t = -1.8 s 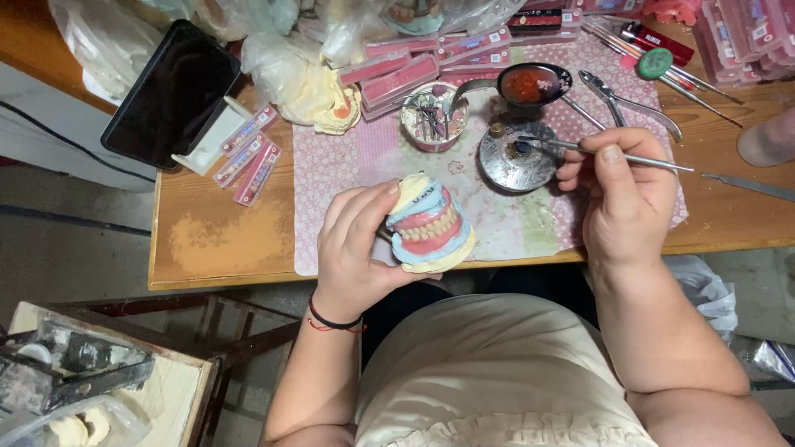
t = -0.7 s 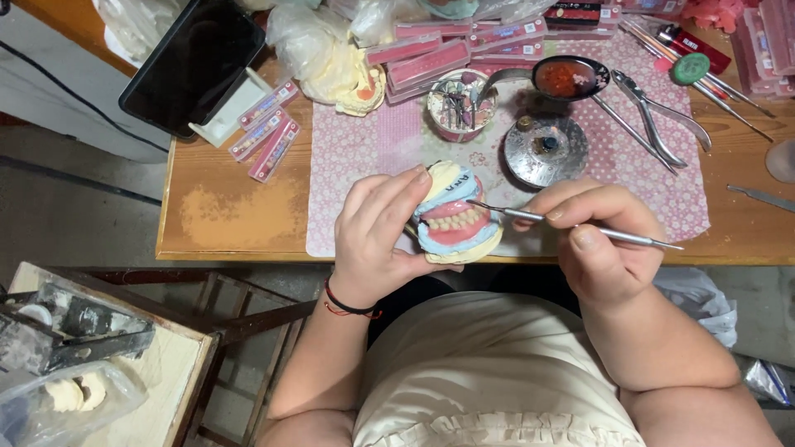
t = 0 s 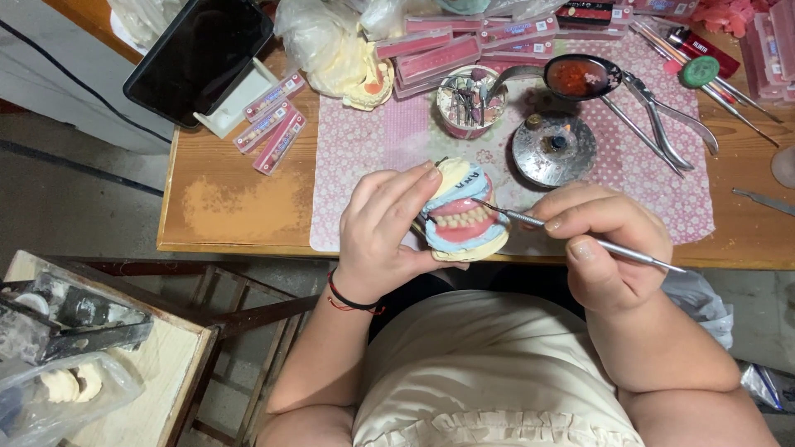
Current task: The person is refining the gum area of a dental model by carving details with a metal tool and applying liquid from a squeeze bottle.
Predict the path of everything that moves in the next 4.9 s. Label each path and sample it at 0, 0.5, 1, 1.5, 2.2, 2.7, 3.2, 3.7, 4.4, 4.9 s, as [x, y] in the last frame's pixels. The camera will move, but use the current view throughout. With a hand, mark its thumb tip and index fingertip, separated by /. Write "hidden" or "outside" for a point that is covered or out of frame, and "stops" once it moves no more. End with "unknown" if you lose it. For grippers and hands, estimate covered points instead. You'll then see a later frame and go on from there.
metal wax tool with pointed end: [579, 236] [602, 237] [653, 150] [655, 151] [583, 215] [590, 224] [585, 243] [648, 171] [654, 184] [654, 184]
long metal carver with spoon end: [641, 137] [641, 137] [641, 137] [641, 137] [641, 137] [641, 137] [641, 137] [641, 137] [656, 125] [710, 119]
left hand: [466, 260]/[435, 177] [465, 260]/[435, 178] [472, 268]/[435, 180] [476, 266]/[453, 174] [471, 264]/[449, 172] [470, 265]/[448, 173] [469, 265]/[449, 172] [460, 259]/[437, 163] [459, 240]/[435, 162] [465, 271]/[435, 156]
right hand: [578, 241]/[558, 228] [593, 239]/[572, 225] [654, 134]/[640, 138] [657, 135]/[642, 140] [580, 220]/[562, 210] [588, 230]/[572, 219] [583, 247]/[562, 234] [628, 203]/[643, 153] [662, 146]/[667, 128] [705, 140]/[698, 102]

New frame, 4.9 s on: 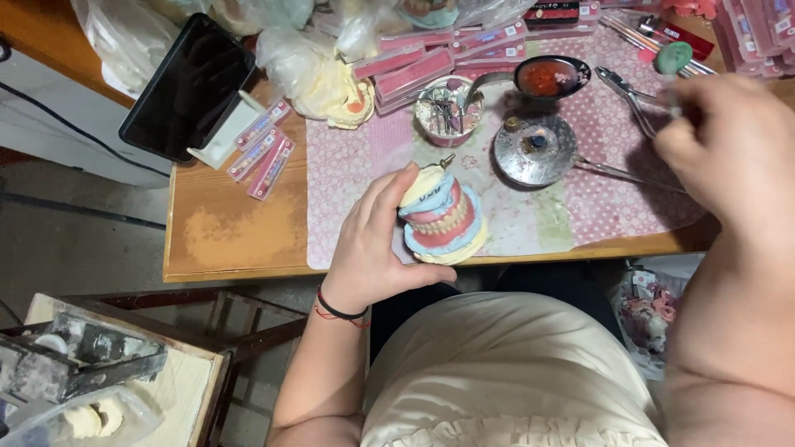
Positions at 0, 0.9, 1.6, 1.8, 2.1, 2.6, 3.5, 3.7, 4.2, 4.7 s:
long metal carver with spoon end: [677, 109] [588, 183] [584, 189] [583, 190] [581, 190] [580, 189] [575, 188] [574, 188] [575, 186] [571, 191]
right hand: [680, 128]/[669, 91] [498, 206]/[521, 198] [494, 208]/[515, 203] [494, 210]/[514, 206] [494, 209]/[514, 205] [494, 209]/[516, 204] [496, 204]/[519, 199] [493, 204]/[518, 200] stops

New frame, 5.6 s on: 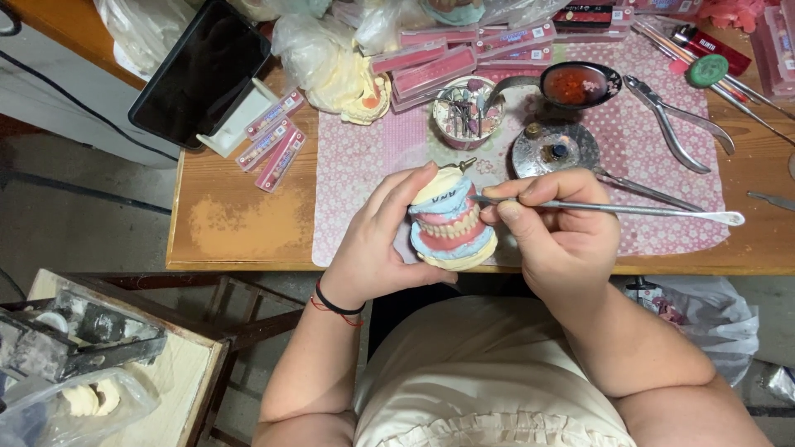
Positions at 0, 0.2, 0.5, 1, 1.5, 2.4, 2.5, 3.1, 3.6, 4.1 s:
long metal carver with spoon end: [609, 209] [611, 206] [612, 208] [612, 207] [608, 198] [603, 196] [604, 196] [603, 195] [587, 243] [583, 251]
right hand: [508, 204]/[532, 203] [512, 202]/[537, 201] [508, 203]/[532, 202] [509, 206]/[533, 206] [511, 204]/[533, 201] [512, 210]/[536, 202] [513, 204]/[537, 200] [518, 209]/[543, 201] [510, 228]/[541, 227] [505, 235]/[538, 233]

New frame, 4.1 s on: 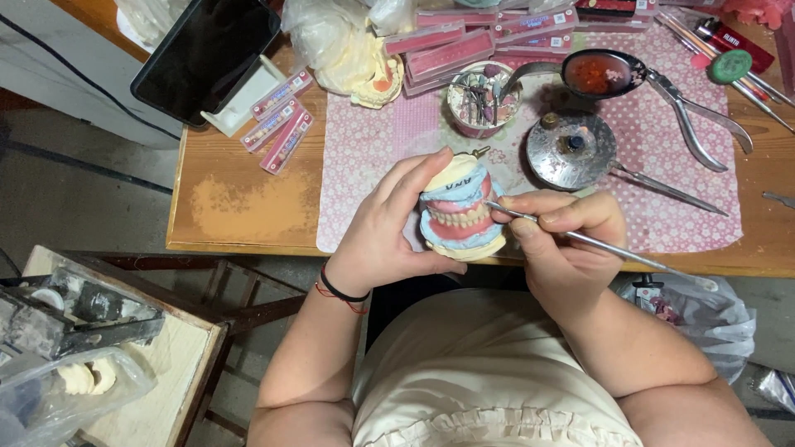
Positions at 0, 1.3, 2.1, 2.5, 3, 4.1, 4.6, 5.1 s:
long metal carver with spoon end: [601, 245] [594, 260] [589, 269] [582, 276] [573, 282] [582, 277] [574, 285] [582, 272]
right hand: [520, 226]/[555, 225] [515, 232]/[544, 237] [509, 235]/[538, 240] [506, 238]/[533, 244] [500, 240]/[529, 249] [507, 239]/[534, 245] [503, 242]/[533, 250] [509, 237]/[541, 244]

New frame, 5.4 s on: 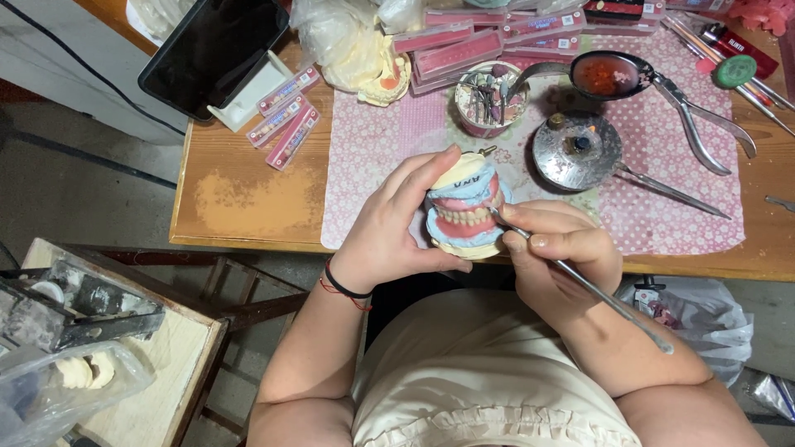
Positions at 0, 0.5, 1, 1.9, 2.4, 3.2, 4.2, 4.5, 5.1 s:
long metal carver with spoon end: [581, 279] [578, 278] [587, 272] [592, 265] [586, 269] [587, 259] [635, 226] [648, 201] [648, 188]
right hand: [511, 237]/[541, 248] [511, 240]/[536, 252] [515, 237]/[547, 245] [518, 233]/[545, 240] [521, 239]/[549, 244] [526, 238]/[554, 244] [541, 229]/[571, 224] [563, 217]/[588, 206] [562, 211]/[588, 197]

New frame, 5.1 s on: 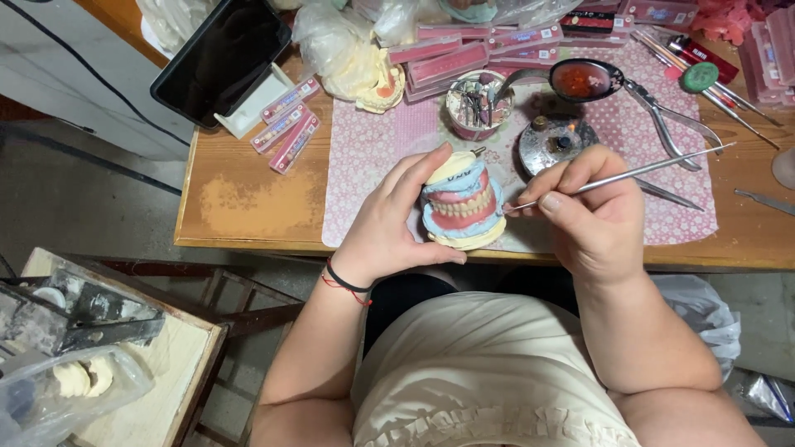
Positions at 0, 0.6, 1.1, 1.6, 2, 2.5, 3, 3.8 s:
dental model with wax dentures: [461, 201] [468, 200] [478, 198] [476, 198] [472, 197] [469, 196] stops
long metal carver with spoon end: [621, 176] [699, 22] [709, 21] [761, 124] [604, 224] [600, 233] [599, 236] [591, 242]
left hand: [466, 260]/[447, 151] [460, 245]/[448, 150] [480, 264]/[461, 145] [482, 264]/[464, 142] [487, 259]/[457, 143] [492, 256]/[456, 144] stops
right hand: [546, 200]/[569, 187] [626, 53]/[652, 50] [642, 46]/[683, 44] [662, 101]/[712, 92] [534, 203]/[554, 201] [527, 203]/[554, 206] [522, 206]/[552, 209] [518, 212]/[545, 217]

